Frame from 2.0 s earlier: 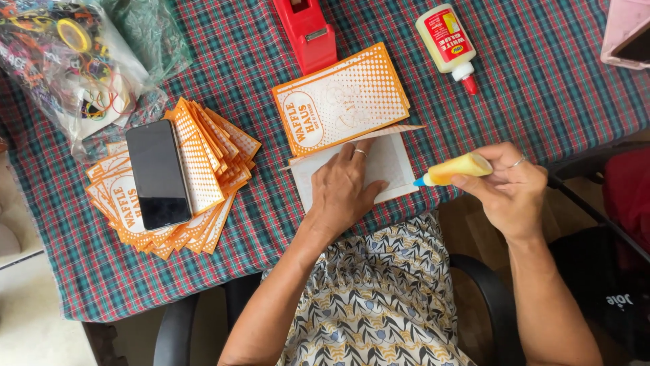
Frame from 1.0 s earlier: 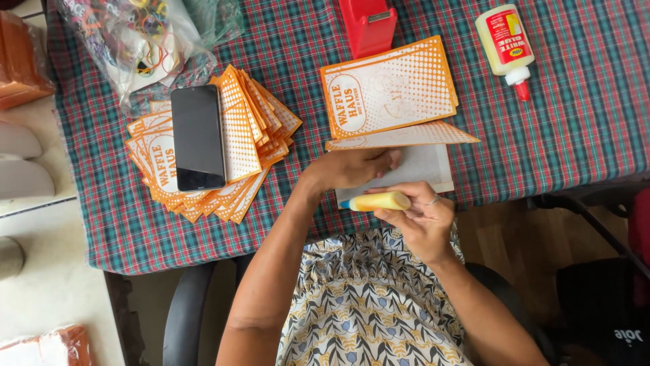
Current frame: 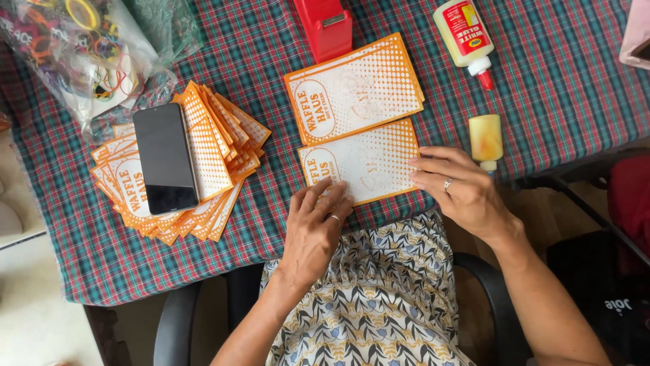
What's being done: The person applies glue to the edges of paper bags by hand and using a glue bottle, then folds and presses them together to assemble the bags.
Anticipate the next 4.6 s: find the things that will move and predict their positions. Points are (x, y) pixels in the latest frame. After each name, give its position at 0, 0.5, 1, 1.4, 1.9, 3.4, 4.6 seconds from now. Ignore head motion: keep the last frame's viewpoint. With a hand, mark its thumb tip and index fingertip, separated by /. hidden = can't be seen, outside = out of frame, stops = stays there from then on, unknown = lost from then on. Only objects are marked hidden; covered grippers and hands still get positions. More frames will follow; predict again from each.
small yellow glue bottle with blue tip: (486, 141) (486, 141) (486, 141) (486, 141) (486, 141) (486, 141) (477, 151)
black smartphone: (166, 159) (166, 159) (166, 159) (157, 159) (152, 149) (161, 156) (161, 156)
orange and white Waffle Haus paper bag: (362, 164) (363, 165) (364, 165) (357, 181) (224, 102) (195, 150) (195, 150)
orange and white Waffle Haus paper bag: (353, 88) (353, 88) (353, 88) (353, 88) (353, 88) (370, 179) (352, 155)
left hand: (350, 207)/(350, 202) (347, 206)/(350, 203) (304, 174)/(293, 148) (197, 167)/(144, 161) (173, 173)/(106, 159) (356, 176)/(356, 170) (391, 169)/(385, 135)
right hand: (414, 177)/(404, 177) (406, 175)/(392, 141) (411, 181)/(398, 129) (366, 233)/(345, 195) (277, 141)/(244, 126) (453, 176)/(431, 177) (469, 145)/(484, 121)

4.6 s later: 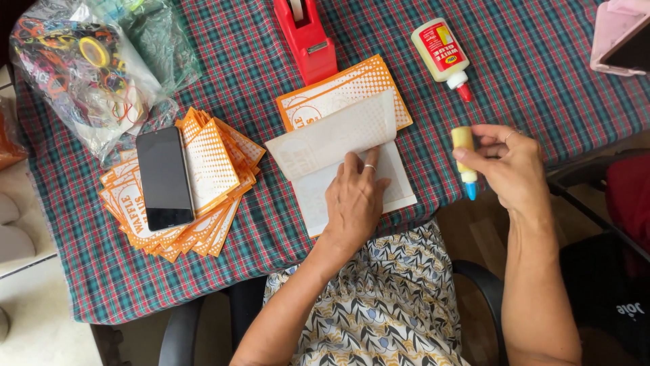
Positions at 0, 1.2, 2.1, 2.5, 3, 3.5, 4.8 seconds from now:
small yellow glue bottle with blue tip: (465, 159) (436, 147) (453, 181) (424, 198) (349, 223) (483, 147) (486, 142)
orange and white Waffle Haus paper bag: (345, 168) (344, 161) (344, 160) (345, 157) (343, 157) (346, 157) (349, 181)
left hand: (385, 179)/(376, 147) (391, 194)/(373, 147) (397, 196)/(374, 148) (379, 179)/(381, 153) (371, 166)/(378, 168) (339, 127)/(297, 96) (337, 221)/(336, 221)
right hand: (457, 153)/(470, 130) (435, 150)/(452, 132) (451, 191)/(464, 172) (423, 206)/(437, 187) (355, 228)/(359, 211) (485, 128)/(498, 115) (405, 200)/(397, 202)

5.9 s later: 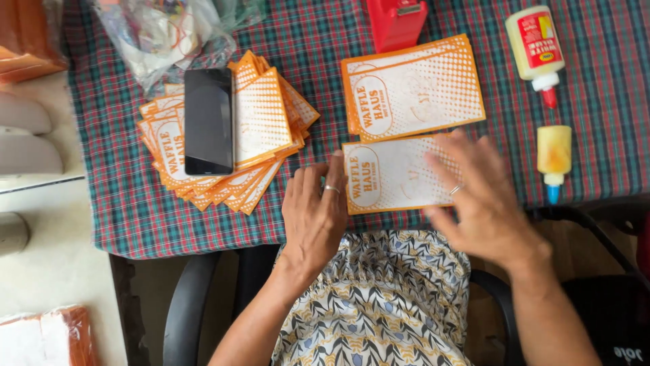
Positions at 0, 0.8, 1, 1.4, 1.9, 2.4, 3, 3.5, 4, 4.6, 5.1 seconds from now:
small yellow glue bottle with blue tip: (554, 157) (554, 157) (554, 157) (554, 157) (554, 157) (554, 157) (562, 158) (517, 156) (513, 155) (512, 194) (417, 213)
black smartphone: (208, 121) (115, 107) (141, 114) (218, 119) (223, 123) stops
orange and white Waffle Haus paper bag: (400, 174) (232, 102) (238, 120) (257, 117) stops
orange and white Waffle Haus paper bag: (414, 88) (414, 88) (414, 88) (435, 138) (428, 179) (436, 178) (409, 161) (411, 157) (410, 155) (408, 154) (413, 146)
left hand: (331, 174)/(330, 151) (128, 156)/(99, 152) (157, 152)/(115, 149) (310, 153)/(280, 150) (401, 186)/(404, 175) (421, 183)/(415, 174) (443, 181)/(441, 141) (448, 183)/(441, 135) (446, 181)/(441, 133) (445, 170)/(440, 135) (446, 154)/(449, 156)
right hand: (428, 212)/(430, 155) (259, 143)/(234, 105) (241, 181)/(239, 112) (390, 192)/(435, 133) (496, 186)/(488, 161) (478, 185)/(457, 187) (547, 156)/(563, 137) (510, 157)/(528, 140) (504, 157)/(523, 141) (501, 200)/(521, 179) (416, 220)/(422, 203)

